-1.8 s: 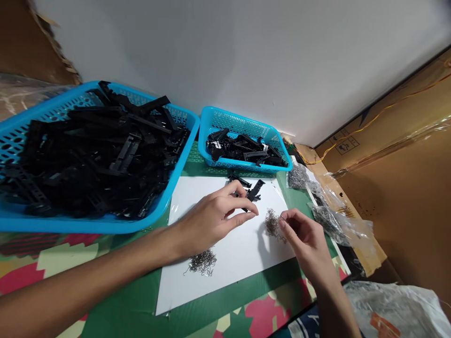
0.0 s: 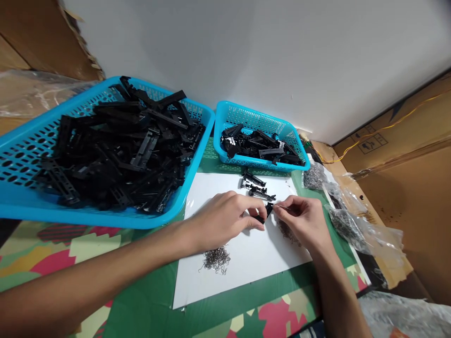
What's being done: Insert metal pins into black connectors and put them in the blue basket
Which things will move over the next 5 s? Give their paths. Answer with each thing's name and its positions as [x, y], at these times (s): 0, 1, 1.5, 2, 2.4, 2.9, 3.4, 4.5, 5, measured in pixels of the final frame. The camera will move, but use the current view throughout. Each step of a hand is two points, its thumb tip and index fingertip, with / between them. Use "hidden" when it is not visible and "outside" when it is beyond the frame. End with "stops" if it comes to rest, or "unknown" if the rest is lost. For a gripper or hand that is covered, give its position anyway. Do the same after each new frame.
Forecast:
black plastic connector: [265, 212] [264, 213] [265, 214] [266, 215] [268, 202] [263, 201] [270, 194] [272, 198] [274, 208]
left hand: [262, 225]/[264, 225] [259, 224]/[260, 226] [259, 227]/[260, 228] [257, 225]/[260, 229] [269, 214]/[267, 211] [267, 212]/[266, 209] [265, 209]/[271, 213] [273, 212]/[268, 219] [267, 224]/[266, 222]
right hand: [273, 209]/[277, 214] [280, 210]/[275, 212] [288, 197]/[287, 199] [280, 199]/[281, 205] [287, 218]/[274, 217] [236, 263]/[231, 270] [260, 245]/[261, 254] [272, 220]/[270, 223] [276, 219]/[271, 231]

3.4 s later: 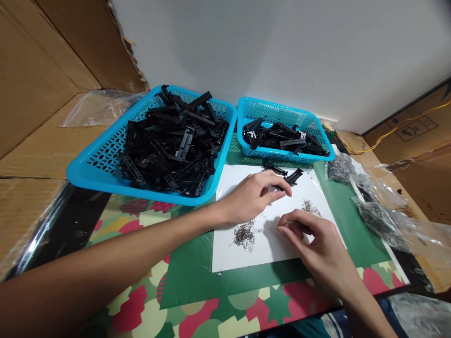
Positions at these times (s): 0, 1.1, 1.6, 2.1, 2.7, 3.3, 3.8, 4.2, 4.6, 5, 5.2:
black plastic connector: [291, 179] [292, 183] [293, 193] [293, 194] [286, 186] [281, 196] [288, 181] [286, 183] [289, 189] [286, 187] [288, 194]
left hand: [286, 192]/[292, 197] [294, 195]/[289, 202] [288, 207]/[287, 206] [286, 204]/[286, 209] [289, 199]/[285, 203] [281, 210]/[280, 210] [287, 197]/[284, 196] [292, 199]/[273, 185] [291, 207]/[275, 188] [281, 205]/[280, 193] [286, 208]/[282, 200]
right hand: [282, 224]/[283, 233] [294, 203]/[291, 206] [297, 202]/[292, 213] [290, 206]/[293, 218] [292, 196]/[290, 205] [284, 206]/[280, 212] [306, 194]/[302, 196] [294, 198]/[284, 202] [295, 203]/[286, 208] [289, 203]/[282, 208] [295, 204]/[287, 205]

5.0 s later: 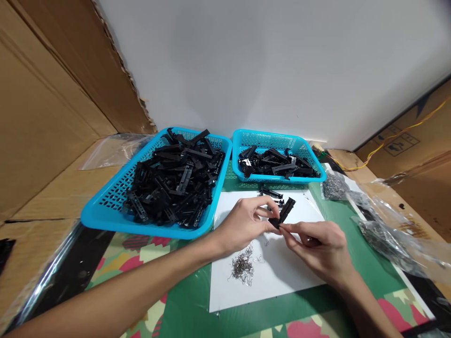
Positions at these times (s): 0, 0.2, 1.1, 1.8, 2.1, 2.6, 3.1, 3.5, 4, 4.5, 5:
black plastic connector: [284, 212] [287, 219] [285, 223] [280, 223] [280, 221] [294, 211] [283, 206] stops
black plastic connector: [184, 180] [184, 180] [184, 180] [184, 180] [184, 180] [184, 180] [184, 180] [184, 180] [188, 159] [192, 136] [289, 225]
left hand: [279, 232]/[277, 220] [284, 235]/[280, 227] [278, 227]/[281, 222] [278, 228]/[279, 228] [277, 228]/[275, 230] [282, 218]/[283, 210] [265, 205]/[273, 205] [284, 225]/[287, 223] [187, 170]/[176, 164] [203, 138]/[189, 134] [310, 228]/[308, 226]
right hand: [286, 230]/[281, 235] [293, 231]/[285, 232] [294, 205]/[292, 213] [284, 209]/[285, 218] [285, 212]/[286, 220] [314, 213]/[307, 204] [302, 200]/[297, 190] [333, 245]/[331, 248] [341, 242]/[339, 250] [342, 245]/[339, 251] [316, 239]/[313, 229]

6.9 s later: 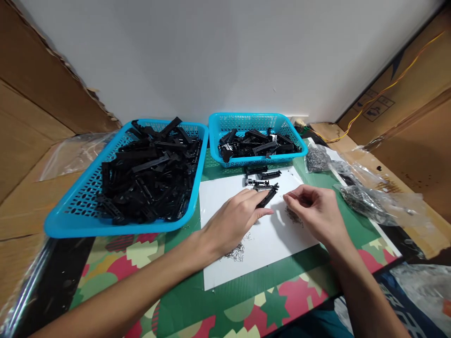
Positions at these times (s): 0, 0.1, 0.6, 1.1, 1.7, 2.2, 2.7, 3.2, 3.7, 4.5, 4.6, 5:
black plastic connector: [266, 197] [265, 202] [265, 202] [265, 204] [266, 204] [266, 203] [267, 203] [267, 202] [260, 193] [265, 185] stops
left hand: [272, 212]/[275, 197] [271, 213]/[272, 206] [272, 212]/[270, 213] [271, 212]/[271, 207] [270, 212]/[271, 209] [269, 211]/[273, 203] [268, 211]/[273, 208] [269, 209]/[273, 204] [265, 198]/[269, 187] [267, 200]/[276, 201] stops
right hand: [283, 197]/[288, 206] [280, 198]/[283, 207] [277, 197]/[282, 206] [277, 200]/[285, 210] [276, 200]/[286, 210] [288, 192]/[278, 193] [279, 185]/[288, 186] [274, 186]/[285, 189] [259, 244]/[257, 245] [263, 234]/[266, 243] [267, 231]/[267, 237] [265, 234]/[261, 243]

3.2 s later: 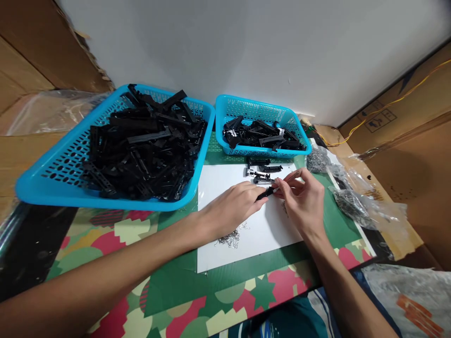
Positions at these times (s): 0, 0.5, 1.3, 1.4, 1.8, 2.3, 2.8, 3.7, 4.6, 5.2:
black plastic connector: [265, 193] [261, 184] [268, 176] [268, 175] [267, 175] [267, 173] [270, 172] [269, 170] [266, 181] [267, 185]
left hand: [267, 200]/[271, 196] [266, 189]/[271, 179] [268, 191]/[276, 193] [268, 190]/[275, 193] [267, 190]/[274, 194] [266, 189]/[272, 194] [270, 188]/[268, 197] [266, 187]/[268, 192] [263, 195]/[256, 186] [260, 197]/[255, 191]
right hand: [276, 178]/[286, 183] [254, 232]/[253, 233] [259, 224]/[259, 232] [263, 221]/[262, 227] [260, 224]/[255, 232] [264, 223]/[262, 227] [269, 188]/[266, 192] [283, 187]/[279, 190] [274, 198]/[265, 203] [276, 200]/[266, 205]

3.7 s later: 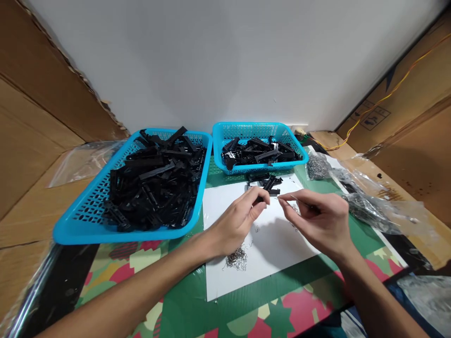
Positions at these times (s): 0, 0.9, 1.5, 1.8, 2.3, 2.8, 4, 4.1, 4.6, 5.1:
black plastic connector: [268, 186] [267, 197] [269, 200] [271, 202] [270, 201] [271, 208] [268, 211] [269, 210] [270, 206] [270, 205]
left hand: [267, 203]/[270, 208] [266, 211]/[258, 203] [264, 213]/[258, 208] [263, 216]/[262, 211] [268, 211]/[263, 211] [268, 211]/[266, 207] [267, 218]/[267, 212] [268, 218]/[267, 211] [267, 220]/[266, 217] [263, 213]/[262, 226]
right hand: [283, 201]/[280, 205] [276, 213]/[269, 219] [279, 214]/[271, 221] [278, 217]/[272, 224] [272, 211]/[271, 215] [283, 195]/[275, 197] [274, 212]/[270, 216] [275, 213]/[271, 218] [274, 217]/[271, 221] [282, 222]/[279, 229]

